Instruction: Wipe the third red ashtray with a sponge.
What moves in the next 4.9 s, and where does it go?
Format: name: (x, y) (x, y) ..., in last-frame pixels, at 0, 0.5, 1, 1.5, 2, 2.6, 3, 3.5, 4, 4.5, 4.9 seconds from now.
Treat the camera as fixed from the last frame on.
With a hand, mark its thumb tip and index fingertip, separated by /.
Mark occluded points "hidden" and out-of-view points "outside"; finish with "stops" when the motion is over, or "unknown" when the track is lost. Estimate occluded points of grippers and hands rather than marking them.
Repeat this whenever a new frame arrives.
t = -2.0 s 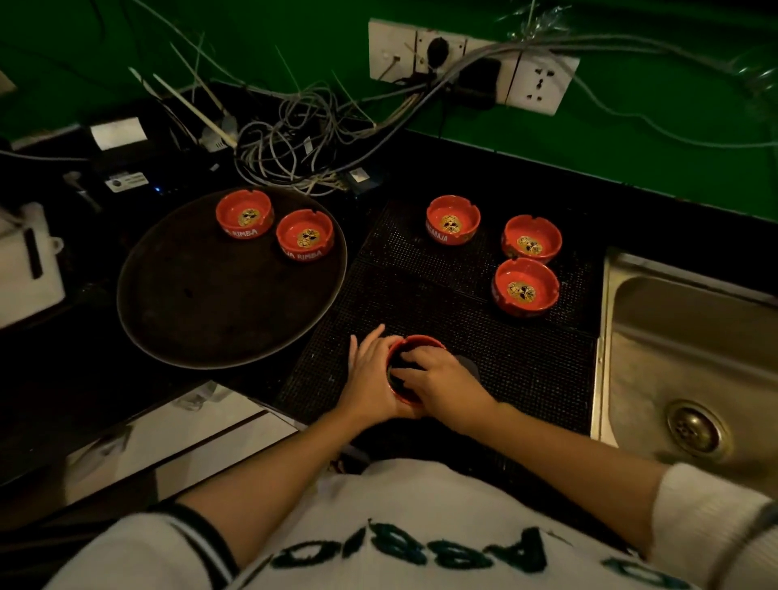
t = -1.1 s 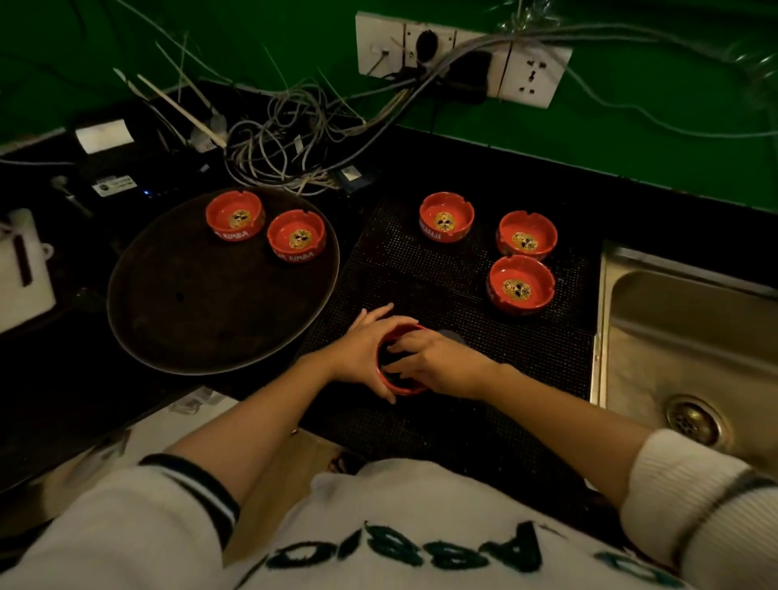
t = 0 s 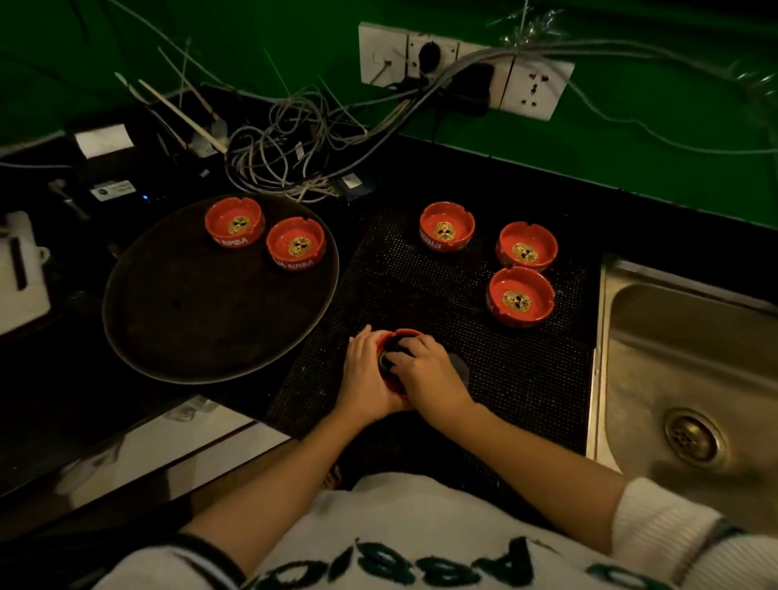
red ashtray: (405, 362) (403, 368) (396, 372) (398, 370) (397, 377) (397, 380) (397, 379) (405, 375) (414, 373) (415, 364) (415, 366)
dark green sponge: (399, 358) (403, 372) (390, 377) (389, 368) (400, 372) (406, 377) (390, 390) (397, 378) (409, 372) stops
left hand: (421, 392)/(389, 332) (416, 416)/(388, 329) (391, 414)/(400, 333) (412, 405)/(386, 334) (418, 424)/(379, 341) (402, 425)/(382, 331) (409, 422)/(390, 339) (415, 403)/(381, 344) (427, 416)/(396, 332) (419, 401)/(410, 325) (436, 404)/(393, 336)
right hand: (393, 371)/(389, 362) (405, 398)/(395, 378) (397, 404)/(379, 391) (387, 400)/(376, 379) (406, 406)/(395, 373) (410, 387)/(392, 376) (396, 414)/(386, 409) (389, 400)/(378, 384) (415, 399)/(400, 371) (399, 418)/(395, 356) (408, 424)/(399, 359)

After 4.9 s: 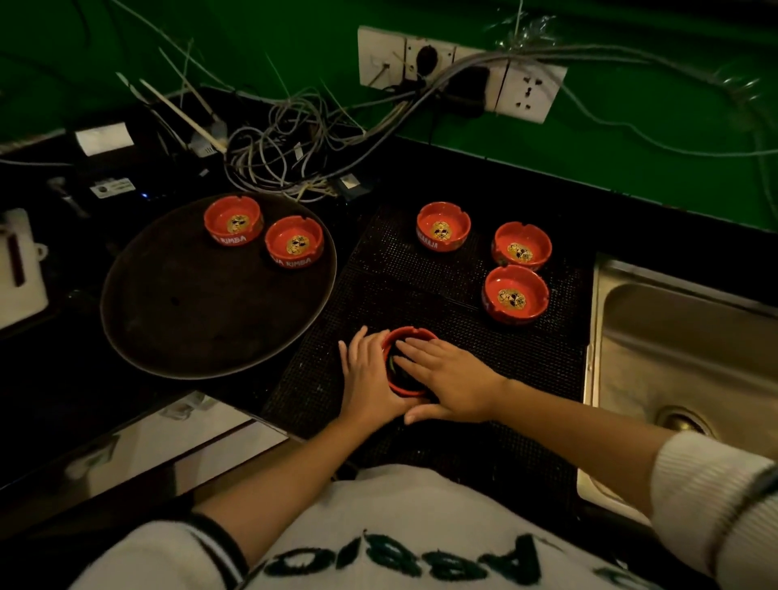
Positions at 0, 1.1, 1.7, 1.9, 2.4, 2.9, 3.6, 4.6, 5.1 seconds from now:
red ashtray: (412, 361) (436, 352) (406, 361) (405, 363) (405, 366) (414, 359) (409, 361) (411, 363) (413, 329)
dark green sponge: (408, 365) (494, 366) (466, 353) (404, 352) (399, 354) (390, 373) (419, 352) (479, 372) (475, 375)
left hand: (432, 399)/(390, 333) (444, 386)/(459, 319) (410, 405)/(388, 320) (412, 401)/(383, 321) (410, 397)/(385, 325) (406, 396)/(384, 327) (411, 402)/(389, 326) (414, 406)/(387, 331) (430, 357)/(405, 291)
right hand: (404, 417)/(396, 355) (484, 388)/(487, 359) (458, 359)/(468, 324) (397, 363)/(394, 336) (396, 376)/(394, 341) (395, 398)/(384, 362) (426, 377)/(417, 342) (475, 383)/(471, 355) (451, 400)/(462, 368)

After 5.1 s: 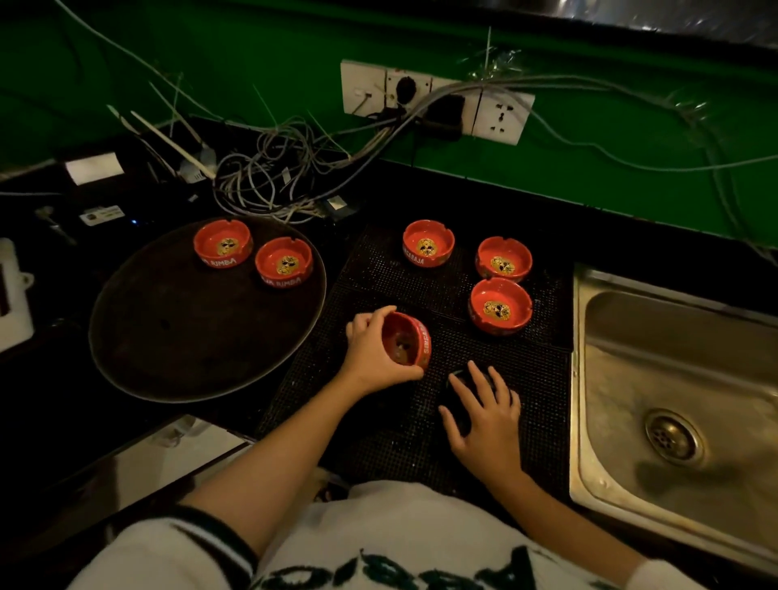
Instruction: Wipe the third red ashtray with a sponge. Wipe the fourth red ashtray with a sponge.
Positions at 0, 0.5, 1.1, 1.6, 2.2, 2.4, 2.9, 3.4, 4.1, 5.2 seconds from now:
red ashtray: (404, 343) (388, 354) (291, 312) (163, 281) (156, 273) (149, 274) stops
red ashtray: (500, 307) (500, 307) (500, 307) (500, 307) (500, 307) (500, 307) (500, 307) (500, 306) (430, 362) (399, 381)
dark green sponge: (466, 386) (465, 385) (397, 327) (368, 315) (375, 318) (396, 325) (503, 369) (506, 368) (506, 369) (390, 381)
left hand: (421, 370)/(394, 306) (411, 391)/(379, 312) (315, 337)/(265, 278) (184, 295)/(132, 253) (176, 286)/(119, 250) (202, 289)/(158, 250) (422, 338)/(426, 298) (521, 333)/(478, 274) (436, 405)/(421, 329) (404, 420)/(395, 343)
right hand: (443, 411)/(452, 379) (451, 408)/(453, 378) (395, 339)/(386, 319) (356, 326)/(363, 311) (373, 335)/(366, 311) (399, 346)/(387, 319) (500, 380)/(509, 351) (503, 381)/(511, 356) (502, 387)/(506, 360) (383, 385)/(389, 386)

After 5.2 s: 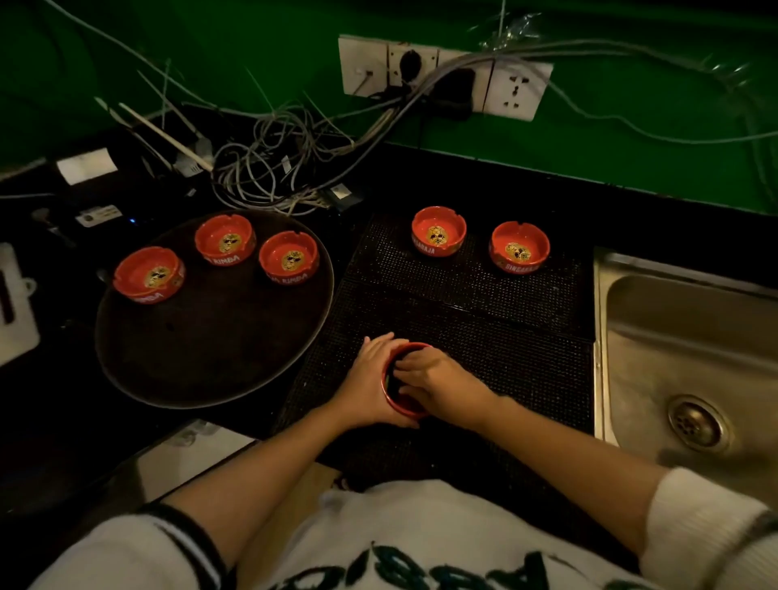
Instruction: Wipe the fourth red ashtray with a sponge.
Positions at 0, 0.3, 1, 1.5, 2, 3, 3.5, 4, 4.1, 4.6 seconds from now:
left hand: (421, 421)/(407, 340) (430, 430)/(396, 337) (433, 412)/(396, 329) (418, 413)/(409, 330) (420, 415)/(409, 340) (437, 423)/(398, 343) (414, 422)/(410, 328) (411, 419)/(411, 335) (408, 418)/(413, 326) (419, 416)/(402, 337)
right hand: (398, 385)/(404, 384) (401, 387)/(397, 375) (404, 380)/(401, 371) (403, 380)/(399, 369) (402, 389)/(394, 377) (404, 388)/(398, 371) (407, 391)/(394, 375) (404, 391)/(390, 377) stops

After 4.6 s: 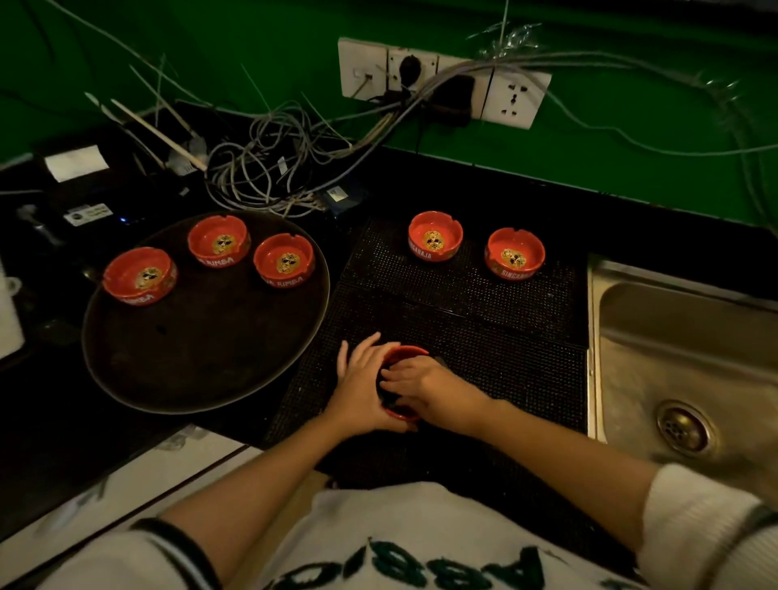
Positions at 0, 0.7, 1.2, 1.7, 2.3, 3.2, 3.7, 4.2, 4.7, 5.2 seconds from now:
red ashtray: (407, 382) (409, 383) (416, 383) (413, 386) (410, 390) (417, 393) (432, 390) (435, 382) (423, 396) (424, 392)
dark green sponge: (397, 387) (402, 389) (406, 385) (402, 387) (404, 394) (406, 398) (502, 377) (506, 379) (408, 396) (411, 414)
left hand: (415, 423)/(398, 343) (412, 427)/(404, 347) (428, 407)/(394, 349) (434, 429)/(393, 352) (418, 439)/(404, 341) (416, 443)/(413, 349) (451, 428)/(450, 349) (449, 426)/(419, 342) (431, 441)/(401, 350) (431, 435)/(405, 355)
right hand: (393, 397)/(387, 387) (398, 398)/(389, 386) (395, 395)/(390, 383) (400, 395)/(395, 380) (402, 400)/(395, 388) (407, 413)/(402, 410) (495, 393)/(491, 363) (503, 397)/(501, 364) (400, 409)/(395, 381) (418, 433)/(406, 414)

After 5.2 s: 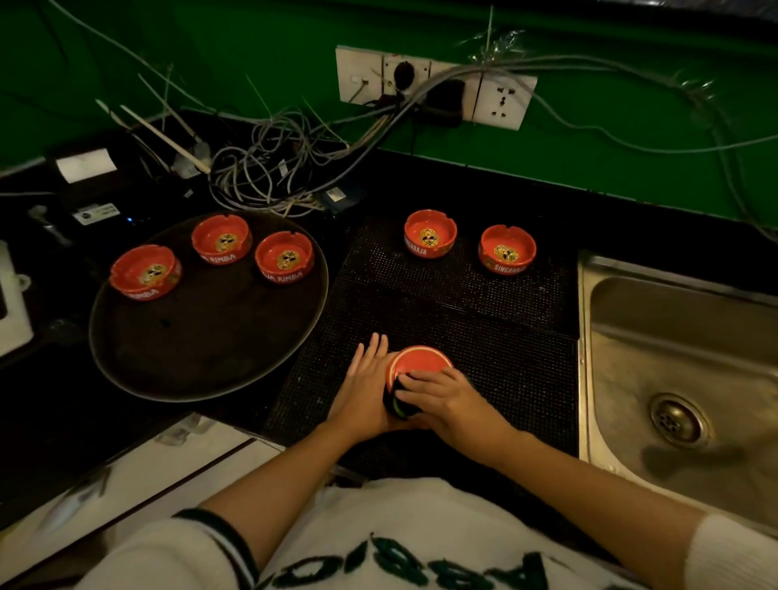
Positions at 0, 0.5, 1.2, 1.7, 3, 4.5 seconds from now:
red ashtray: (419, 380) (419, 379) (418, 382) (419, 383) (446, 376) (387, 378)
dark green sponge: (406, 399) (417, 397) (420, 365) (420, 364) (488, 367) (489, 365)
left hand: (426, 419)/(401, 345) (428, 422)/(400, 345) (430, 422)/(400, 341) (430, 422)/(399, 341) (461, 417)/(430, 346) (348, 420)/(411, 340)
right hand: (413, 415)/(402, 399) (423, 415)/(410, 394) (420, 371)/(414, 357) (418, 379)/(414, 359) (485, 386)/(484, 357) (483, 385)/(484, 356)

